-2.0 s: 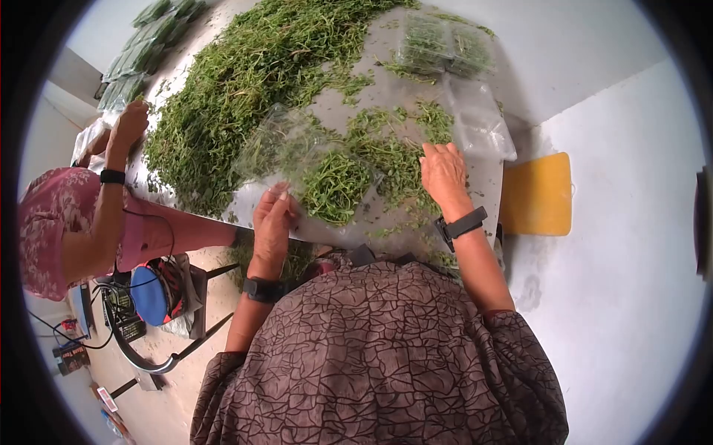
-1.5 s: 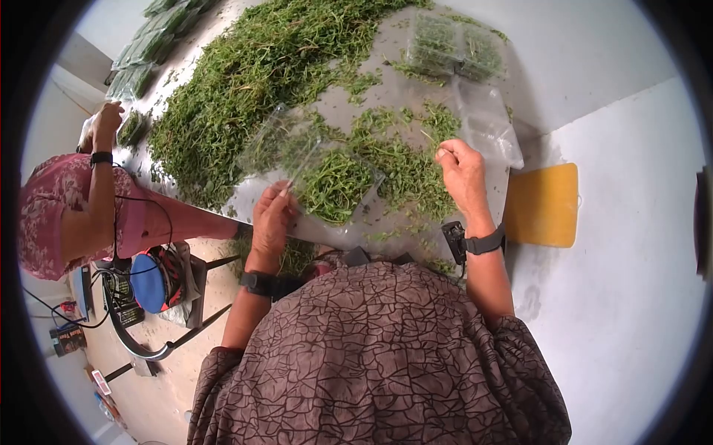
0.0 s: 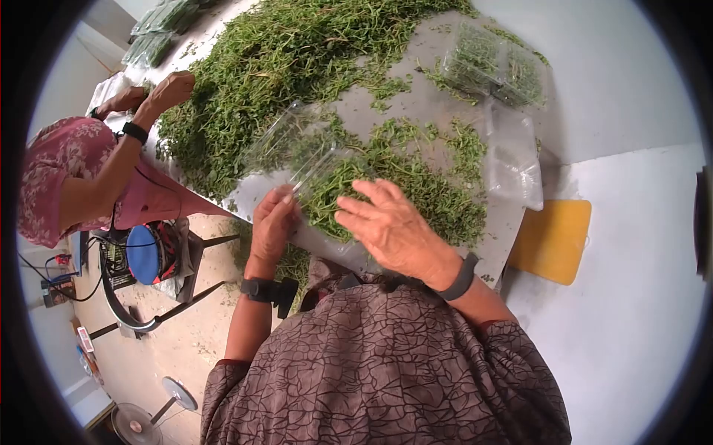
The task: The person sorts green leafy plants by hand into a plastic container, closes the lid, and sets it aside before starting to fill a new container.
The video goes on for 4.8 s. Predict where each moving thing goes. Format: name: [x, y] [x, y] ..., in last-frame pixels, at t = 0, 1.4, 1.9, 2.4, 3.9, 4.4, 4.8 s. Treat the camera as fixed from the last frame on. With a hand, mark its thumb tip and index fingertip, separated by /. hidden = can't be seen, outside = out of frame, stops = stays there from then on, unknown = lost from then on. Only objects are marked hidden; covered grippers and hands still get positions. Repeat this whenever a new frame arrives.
right hand: [359, 229]/[340, 213] [413, 154]/[415, 154] [412, 144]/[420, 140] [423, 138]/[427, 138] [360, 218]/[345, 196] [358, 214]/[343, 195] [357, 223]/[343, 212]

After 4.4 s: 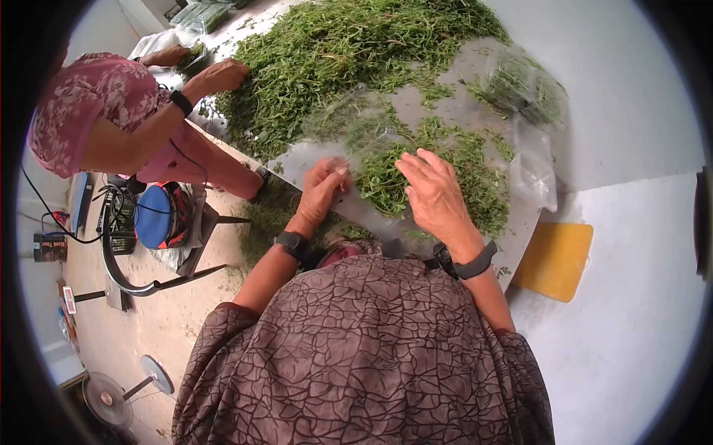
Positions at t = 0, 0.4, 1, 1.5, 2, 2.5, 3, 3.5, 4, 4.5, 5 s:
clear plastic clamshell container: [372, 162] [373, 161] [374, 161] [377, 161] [376, 163] [387, 171] [397, 178] [394, 178] [396, 181] [406, 187] [406, 186]
left hand: [343, 168]/[346, 163] [343, 169]/[348, 164] [346, 172]/[352, 166] [347, 171]/[352, 166] [348, 175]/[353, 169] [352, 179]/[351, 156] [367, 205]/[365, 153] [365, 211]/[367, 157] [372, 221]/[375, 165] [376, 223]/[387, 175] [378, 215]/[390, 182]
right hand: [413, 186]/[404, 166] [410, 195]/[399, 184] [422, 187]/[414, 161] [419, 189]/[412, 171] [419, 191]/[410, 169] [431, 203]/[437, 176] [404, 221]/[435, 177] [389, 213]/[416, 172] [397, 216]/[423, 171] [430, 220]/[440, 210] [430, 217]/[426, 218]

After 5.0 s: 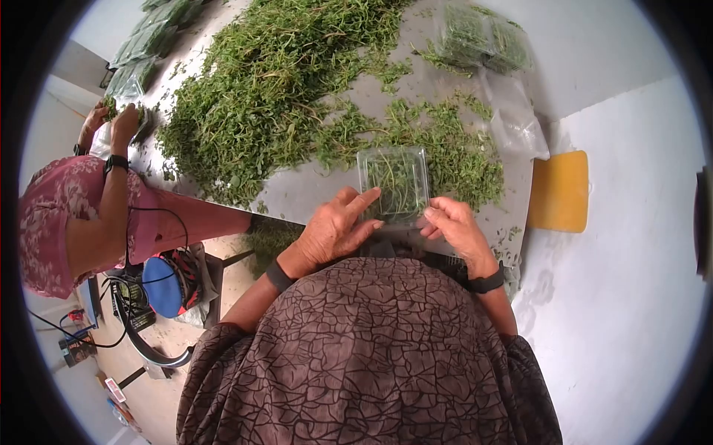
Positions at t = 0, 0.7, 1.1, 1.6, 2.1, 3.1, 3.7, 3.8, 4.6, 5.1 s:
clear plastic clamshell container: [393, 186] [406, 196] [405, 196] [406, 196] [403, 197] stops
left hand: [375, 226]/[376, 190] [366, 188]/[365, 179] [365, 187]/[374, 164] [370, 176]/[380, 163] [371, 167]/[380, 166] [370, 175]/[377, 177] [382, 165]/[386, 172] [381, 169]/[383, 177] [379, 165]/[382, 165] [378, 165]/[377, 163]
right hand: [426, 208]/[423, 208] [449, 189]/[445, 187] stops

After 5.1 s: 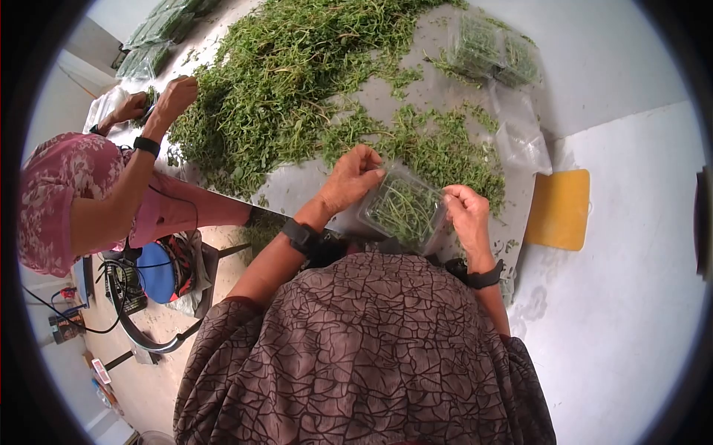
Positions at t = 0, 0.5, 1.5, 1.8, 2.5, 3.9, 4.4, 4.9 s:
clear plastic clamshell container: [402, 207] [404, 209] [405, 220] [405, 218] [406, 221] stops
left hand: [381, 168]/[381, 166] [386, 169]/[388, 169] [375, 189]/[382, 177] [375, 187]/[382, 178] [374, 184]/[377, 182] [371, 190]/[371, 191] [373, 187]/[372, 189] [380, 183]/[378, 182]
right hand: [447, 196]/[443, 192] [446, 196]/[445, 208] [449, 202]/[442, 190] [449, 202]/[437, 197] [447, 200]/[448, 197] [448, 206]/[451, 208] stops

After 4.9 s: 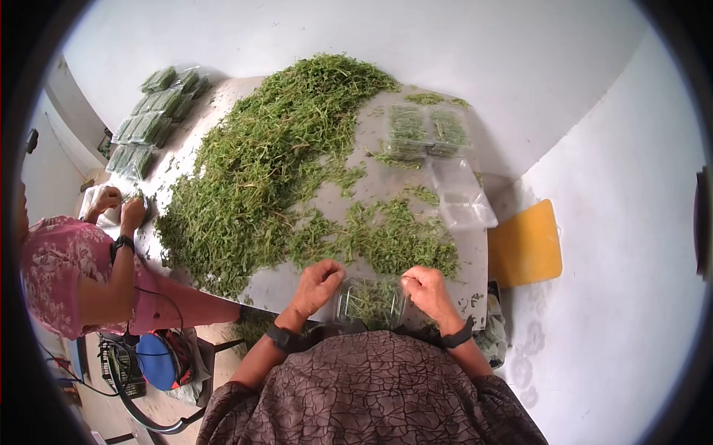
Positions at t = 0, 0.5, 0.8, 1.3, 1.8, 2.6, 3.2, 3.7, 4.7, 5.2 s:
clear plastic clamshell container: [371, 303] [392, 249] [402, 222] [397, 215] [398, 184] [398, 184] [398, 184] [398, 184] [404, 215] [403, 212]
left hand: [340, 274]/[339, 273] [316, 256]/[316, 247] [304, 266]/[307, 257] [300, 272]/[300, 260] [302, 272]/[300, 258] [302, 274]/[299, 260] [300, 271]/[299, 258] stops
right hand: [403, 281]/[403, 282] [434, 250]/[428, 254] [433, 235]/[429, 237] [404, 191]/[411, 186] [345, 119]/[362, 121] [273, 130]/[281, 125] [343, 147]/[362, 139] [320, 148]/[335, 152] [430, 241]/[441, 245] [420, 239]/[415, 244]

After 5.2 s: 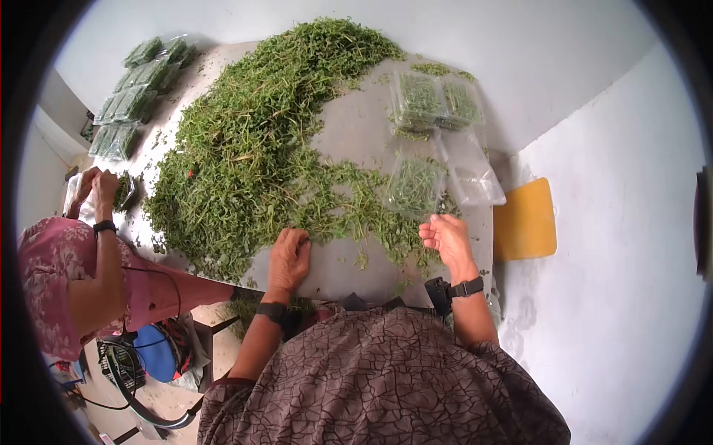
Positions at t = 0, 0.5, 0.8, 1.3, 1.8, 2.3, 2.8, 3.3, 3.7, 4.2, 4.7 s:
clear plastic clamshell container: [414, 186] [402, 177] [377, 148] [374, 116] [369, 111] [370, 104] stops
right hand: [433, 214]/[427, 220] [429, 203]/[423, 205] [405, 166]/[400, 167] [392, 139]/[388, 142] [366, 129]/[359, 132] [355, 127]/[354, 127] [350, 128]/[355, 117] [357, 151]/[356, 148] [452, 188]/[464, 172] [463, 211]/[468, 200] [449, 239]/[458, 226]

